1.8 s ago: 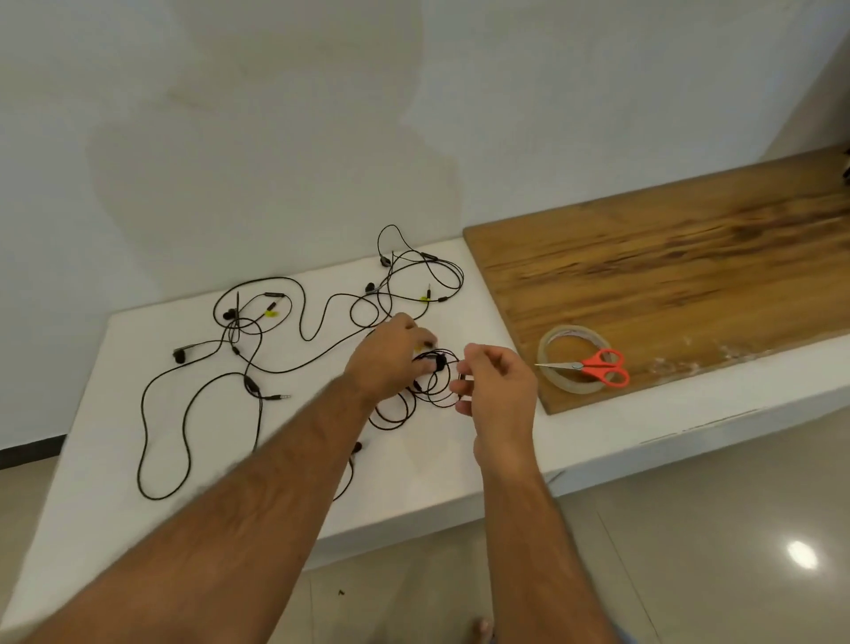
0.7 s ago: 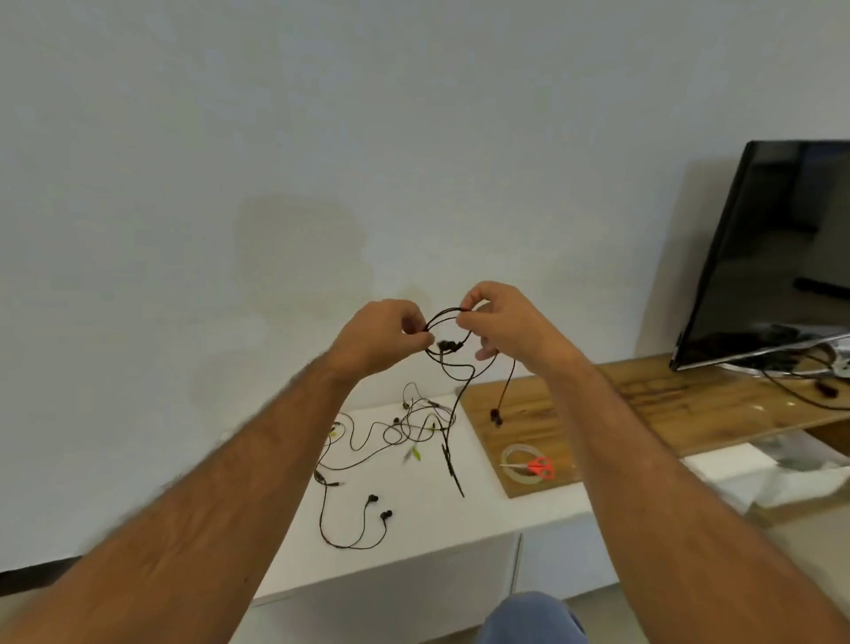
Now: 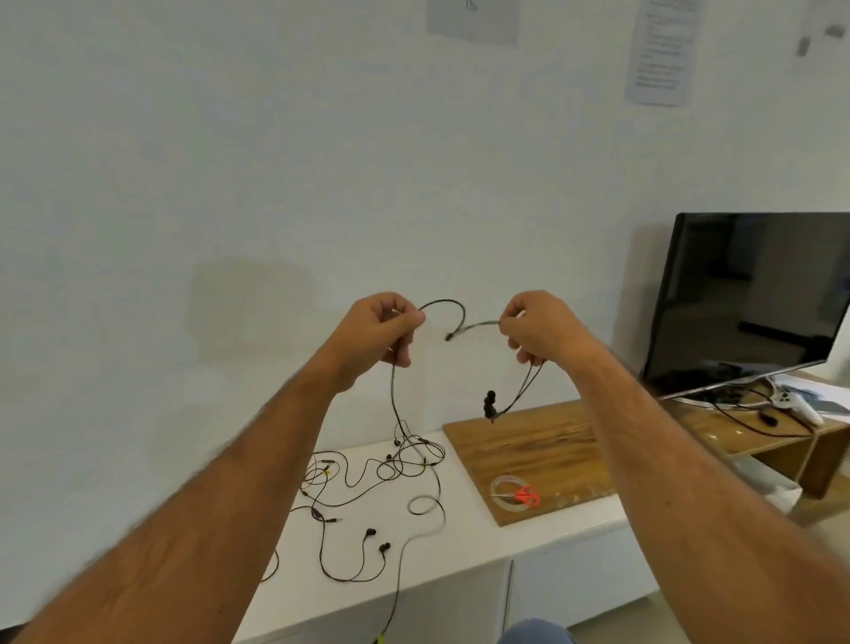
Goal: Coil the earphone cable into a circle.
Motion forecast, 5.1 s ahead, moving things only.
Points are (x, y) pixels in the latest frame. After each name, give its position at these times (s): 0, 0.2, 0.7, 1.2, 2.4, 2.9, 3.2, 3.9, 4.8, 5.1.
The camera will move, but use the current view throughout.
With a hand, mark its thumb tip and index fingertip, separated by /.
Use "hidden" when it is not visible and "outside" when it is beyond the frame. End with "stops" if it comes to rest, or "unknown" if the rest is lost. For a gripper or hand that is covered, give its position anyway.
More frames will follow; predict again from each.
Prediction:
black earphones with yellow tag: (449, 325) (462, 287) (487, 314) (446, 300) (439, 340) (442, 292) (436, 300) (462, 272) (436, 288) (436, 297)
left hand: (421, 319)/(415, 326) (438, 268)/(429, 278) (480, 297)/(470, 299) (405, 312)/(407, 341) (449, 305)/(455, 330) (402, 374)/(388, 394) (406, 307)/(411, 327) (401, 296)/(408, 322) (394, 279)/(401, 310) (398, 281)/(418, 321)
right hand: (509, 323)/(503, 329) (522, 375)/(518, 380) (491, 335)/(465, 320) (495, 290)/(496, 302) (451, 364)/(448, 322) (487, 265)/(483, 271) (455, 337)/(447, 323) (488, 294)/(480, 291) (415, 254)/(406, 263) (411, 285)/(408, 286)

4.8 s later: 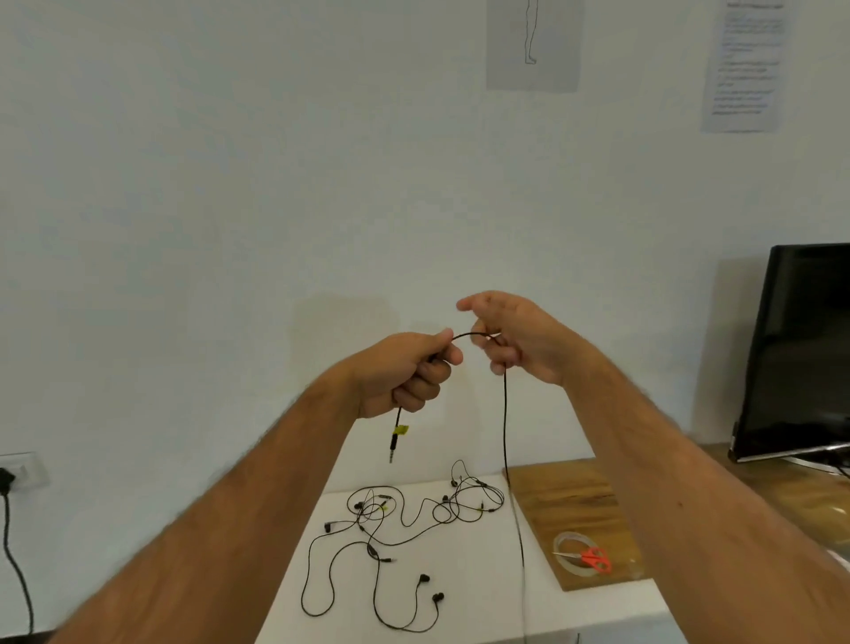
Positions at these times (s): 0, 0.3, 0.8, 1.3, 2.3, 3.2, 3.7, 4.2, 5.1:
black earphones with yellow tag: (489, 340) (489, 349) (482, 360) (477, 355) (468, 439) (521, 506) (461, 482) (500, 499) (461, 507)
left hand: (448, 331)/(454, 362) (452, 333)/(470, 373) (470, 373)/(492, 406) (465, 347)/(478, 393) (473, 349)/(499, 346) (507, 476)/(522, 530) (462, 395)/(481, 411) (491, 468)/(501, 512) (452, 415)/(471, 430)
right hand: (468, 306)/(461, 314) (464, 336)/(461, 337) (459, 346)/(453, 345) (467, 330)/(460, 330) (475, 476)/(460, 482) (506, 479)/(508, 478) (464, 524)/(449, 529) (504, 482)/(496, 491) (486, 543)/(473, 550)

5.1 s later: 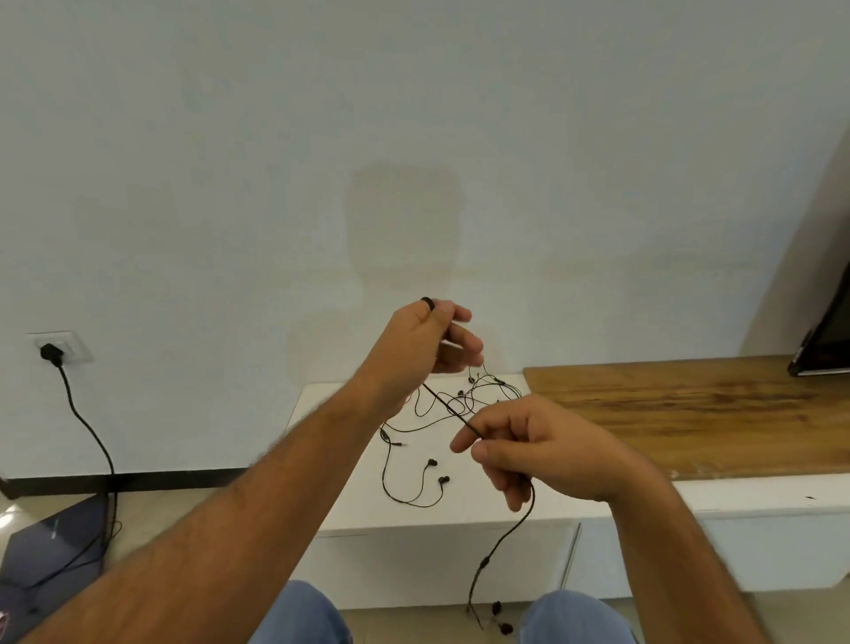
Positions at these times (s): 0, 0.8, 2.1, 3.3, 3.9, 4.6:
black earphones with yellow tag: (449, 405) (492, 414) (484, 406) (493, 385) (454, 365) (447, 428)
left hand: (446, 302)/(470, 320) (498, 328)/(498, 362) (486, 313)/(488, 347) (515, 349)/(504, 389) (468, 295)/(497, 318) (476, 340)/(482, 449)
right hand: (473, 444)/(457, 450) (479, 395)/(471, 411) (486, 395)/(467, 405) (517, 369)/(493, 368) (454, 419)/(438, 414) (457, 419)/(454, 421)

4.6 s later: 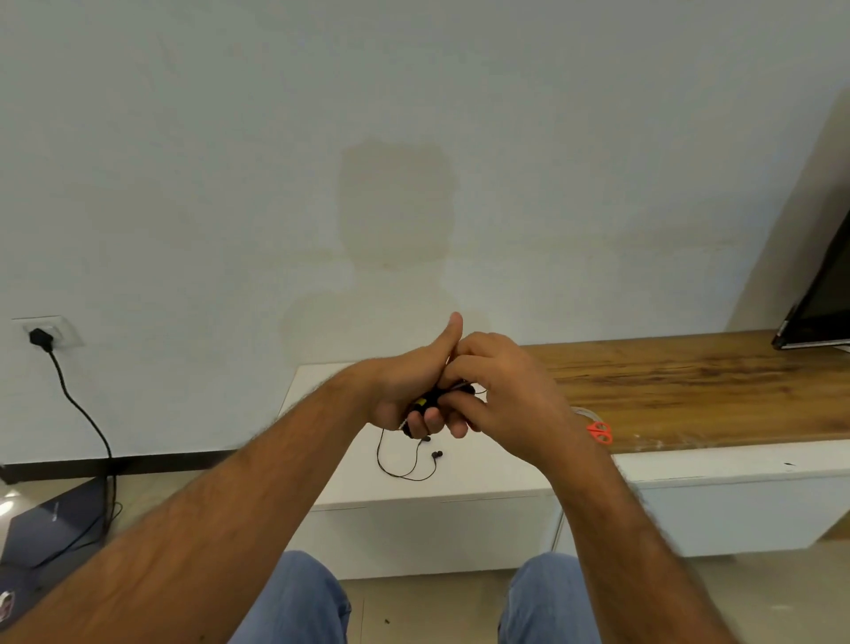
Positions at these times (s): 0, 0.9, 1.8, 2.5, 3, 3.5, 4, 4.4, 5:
black earphones with yellow tag: (436, 398) (432, 450) (490, 443) (498, 448) (497, 446) (498, 449) (495, 450) (494, 439) (501, 447)
left hand: (463, 312)/(469, 418) (466, 375)/(460, 435) (487, 426)/(490, 431) (494, 428)/(494, 432) (492, 426)/(493, 428) (493, 431)/(493, 429) (489, 433)/(487, 435) (487, 420)/(486, 424) (491, 425)/(491, 428)
right hand: (445, 390)/(443, 392) (446, 430)/(437, 429) (497, 428)/(499, 420) (511, 421)/(506, 427) (514, 421)/(511, 416) (515, 424)/(503, 414) (508, 424)/(501, 422) (499, 408)/(505, 433) (501, 431)/(500, 435)

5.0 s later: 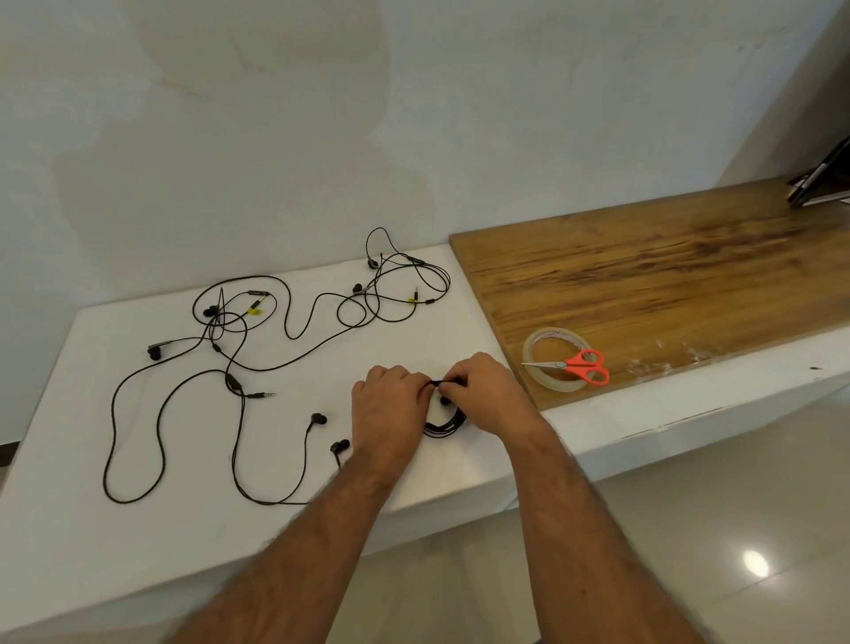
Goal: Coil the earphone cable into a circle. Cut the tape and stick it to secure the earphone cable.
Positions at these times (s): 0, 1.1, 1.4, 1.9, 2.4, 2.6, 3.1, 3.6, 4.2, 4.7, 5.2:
left hand: (425, 378)/(426, 378) (426, 374)/(424, 377) (425, 376)/(428, 375) (426, 378)/(428, 373) (425, 378)/(426, 369) (426, 376)/(425, 367) (423, 374)/(420, 363) (438, 372)/(433, 356) (521, 376)/(514, 360) (530, 377)/(529, 373) (527, 373)/(529, 378)
right hand: (442, 385)/(441, 389) (450, 390)/(446, 380) (458, 387)/(442, 386) (457, 379)/(457, 382) (463, 374)/(457, 378) (463, 373)/(456, 379) (466, 367)/(456, 372) (479, 356)/(467, 354) (575, 367)/(571, 358) (582, 374)/(570, 354) (592, 385)/(579, 353)

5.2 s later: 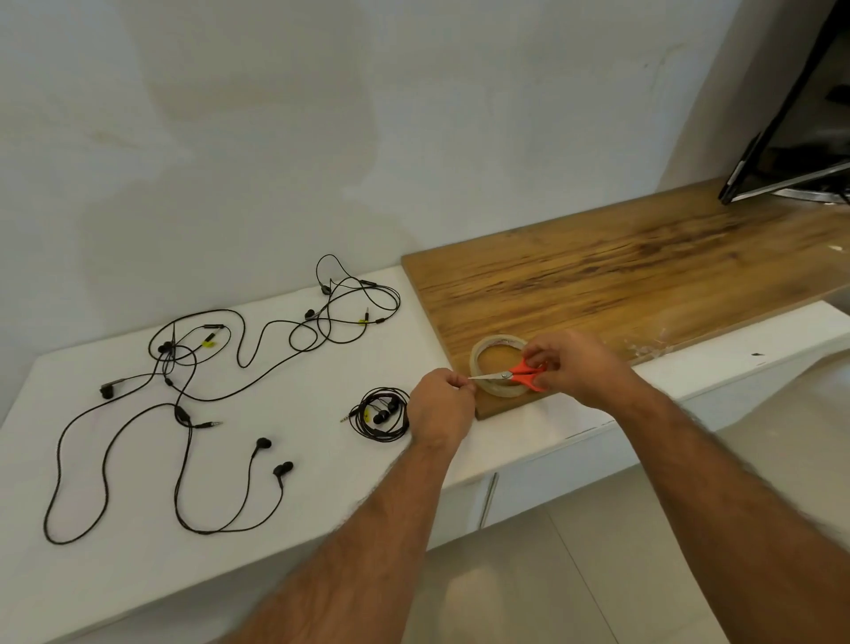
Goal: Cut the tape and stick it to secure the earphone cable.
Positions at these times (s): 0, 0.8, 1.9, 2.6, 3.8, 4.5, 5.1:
orange-handled scissors: (518, 376) (521, 343) (501, 430) (503, 415) (510, 374) stops
piece of clear tape: hidden hidden hidden (462, 395) hidden hidden (374, 428)
left hand: (468, 381)/(470, 385) (450, 404)/(454, 407) (460, 414)/(460, 415) (449, 398)/(456, 405) (444, 392)/(452, 400) (425, 402)/(425, 407) (361, 432)/(361, 438)
right hand: (533, 387)/(520, 357) (523, 354)/(527, 338) (496, 429)/(486, 438) (505, 427)/(498, 426) (518, 368)/(517, 361) (488, 340)/(487, 334) (383, 419)/(384, 423)

